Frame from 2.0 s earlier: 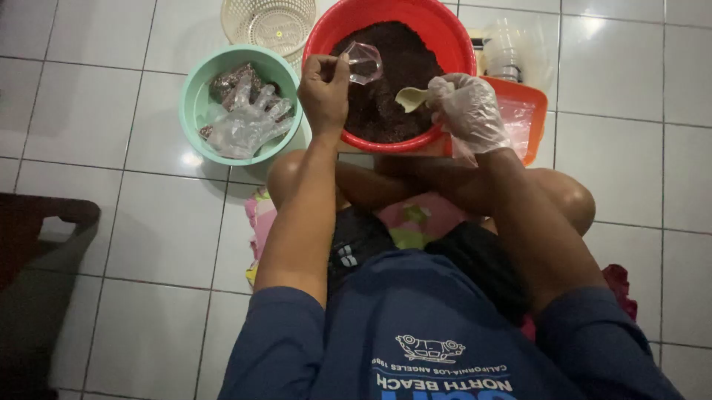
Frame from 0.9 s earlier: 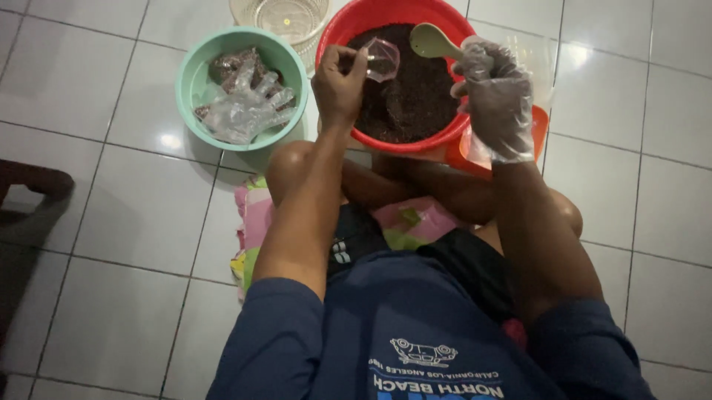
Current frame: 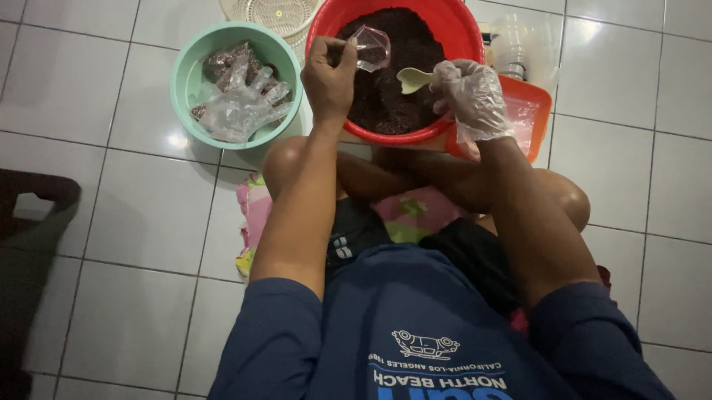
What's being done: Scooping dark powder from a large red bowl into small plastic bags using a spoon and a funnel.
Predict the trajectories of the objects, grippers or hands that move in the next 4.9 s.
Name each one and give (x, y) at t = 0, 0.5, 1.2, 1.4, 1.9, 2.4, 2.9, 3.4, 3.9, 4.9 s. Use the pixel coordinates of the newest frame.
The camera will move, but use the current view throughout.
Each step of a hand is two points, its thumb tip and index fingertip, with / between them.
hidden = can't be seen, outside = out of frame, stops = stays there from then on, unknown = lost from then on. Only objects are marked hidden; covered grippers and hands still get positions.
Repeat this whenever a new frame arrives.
pale green plastic spoon: (421, 79) (421, 81) (401, 30) (420, 31) (419, 84) (418, 90) (424, 55) (403, 24) (430, 68) (425, 66)
right hand: (443, 64)/(435, 75) (446, 65)/(445, 67) (428, 45)/(422, 32) (456, 42)/(445, 40) (433, 76)/(427, 79) (442, 74)/(437, 86) (469, 36)/(457, 48) (436, 37)/(429, 31) (449, 75)/(440, 69) (462, 48)/(455, 61)

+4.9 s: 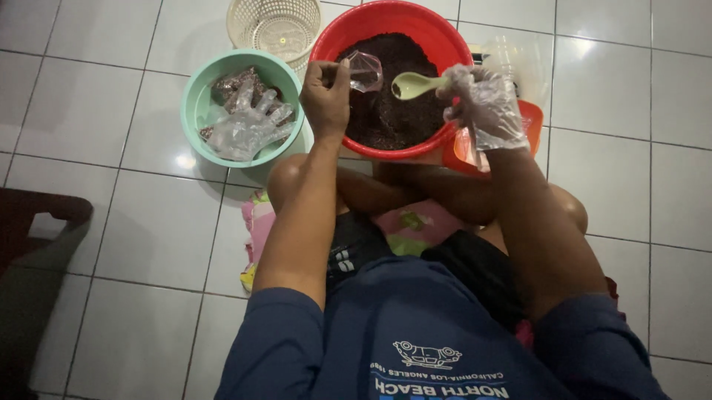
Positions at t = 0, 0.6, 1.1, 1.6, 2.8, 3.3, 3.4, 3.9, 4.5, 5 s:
pale green plastic spoon: (419, 84) (394, 50) (421, 110) (407, 118) (413, 65) (423, 69) (427, 91) (414, 113) (417, 79) (406, 54)
right hand: (452, 68)/(447, 79) (419, 63)/(413, 54) (443, 101)/(434, 106) (430, 112)/(421, 111) (467, 57)/(451, 55) (453, 84)/(450, 70) (451, 84)/(441, 102) (436, 105)/(426, 114) (456, 65)/(447, 73) (437, 62)/(428, 58)

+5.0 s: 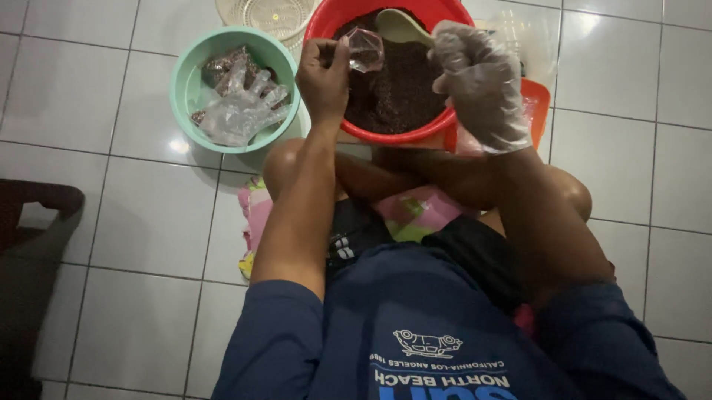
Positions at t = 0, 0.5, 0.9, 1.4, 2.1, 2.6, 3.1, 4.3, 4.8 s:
pale green plastic spoon: (408, 29) (417, 78) (417, 87) (423, 63) (423, 44) (414, 96) (419, 90) (426, 90) (412, 89)
right hand: (441, 37)/(431, 33) (439, 87)/(434, 81) (438, 77)/(432, 90) (460, 46)/(453, 62) (461, 52)/(450, 54) (435, 88)/(429, 96) (446, 72)/(440, 88) (445, 76)/(437, 90) (414, 83)/(413, 77)

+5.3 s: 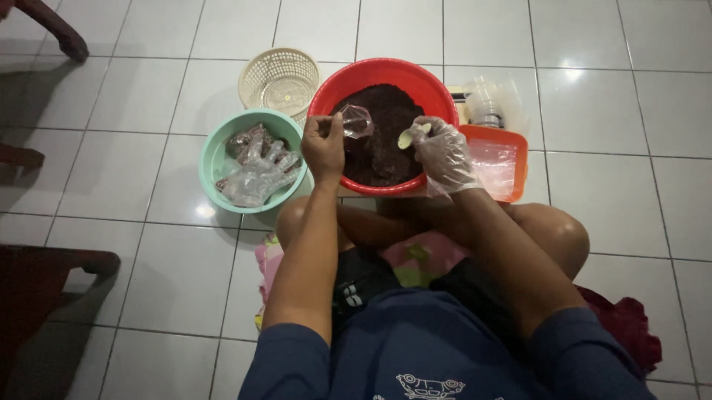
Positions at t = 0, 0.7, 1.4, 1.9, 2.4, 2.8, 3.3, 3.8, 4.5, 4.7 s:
small clear plastic bag: (355, 121) (355, 118) (355, 117) (356, 119) (363, 118) (373, 116) (373, 125) (374, 128) stops
pale green plastic spoon: (412, 136) (406, 112) (409, 102) (407, 139) (420, 111) (408, 94) (419, 114) (406, 131) (398, 129) (394, 129)
left hand: (337, 115)/(333, 122) (336, 112)/(334, 122) (336, 112)/(335, 119) (337, 113)/(333, 119) (352, 114)/(341, 114) (359, 106)/(355, 104) (357, 123)/(355, 115) (357, 119)/(354, 111) (370, 124)/(366, 116) (377, 140)/(367, 128)
right hand: (412, 127)/(412, 125) (424, 95)/(421, 101) (422, 110)/(418, 97) (414, 131)/(411, 128) (442, 96)/(439, 110) (431, 94)/(419, 93) (434, 120)/(431, 107) (420, 122)/(412, 123) (398, 123)/(390, 128) (395, 124)/(389, 127)

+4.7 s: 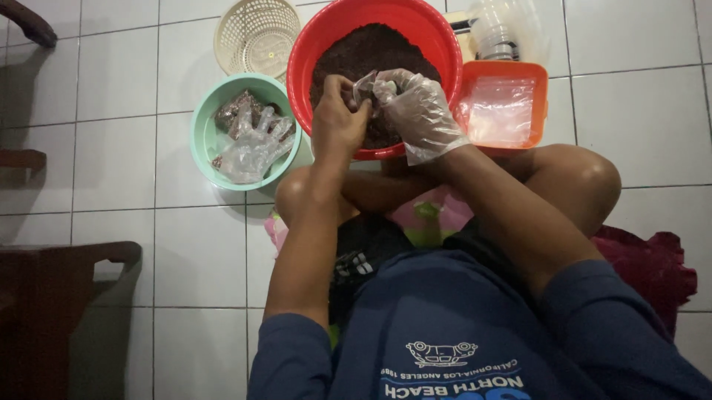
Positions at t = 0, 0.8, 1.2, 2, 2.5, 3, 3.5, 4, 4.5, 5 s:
small clear plastic bag: (366, 91) (353, 84) stops
pale green plastic spoon: (384, 89) (404, 81) (401, 87) (392, 55) (396, 58) (401, 81) (401, 89) (380, 68) (406, 88) (405, 93)
left hand: (367, 103)/(353, 91) (332, 82)/(329, 90) (334, 86)/(330, 92) (333, 79)/(329, 91) stops
right hand: (384, 83)/(377, 88) (418, 67)/(410, 73) (415, 71)/(410, 77) (437, 29)/(428, 26) (427, 54)/(414, 52) (414, 68)/(408, 77) (422, 65)/(426, 73) (418, 55)/(404, 65) (419, 75)/(413, 86) (422, 73)/(422, 81)

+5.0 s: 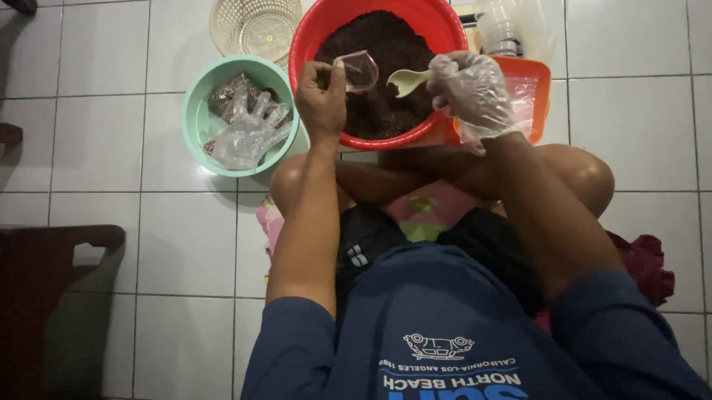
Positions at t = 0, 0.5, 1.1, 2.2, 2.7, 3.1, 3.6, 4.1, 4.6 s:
pale green plastic spoon: (414, 79) (413, 49) (397, 44) (412, 83) (385, 67) (417, 73) (412, 93) (409, 64) (403, 64)
right hand: (433, 59)/(431, 68) (451, 38)/(438, 51) (428, 38)/(425, 35) (441, 65)/(430, 74) (413, 68)/(401, 66) (438, 67)/(436, 60) (430, 79)/(421, 85) (454, 46)/(444, 54) (433, 71)/(419, 69)

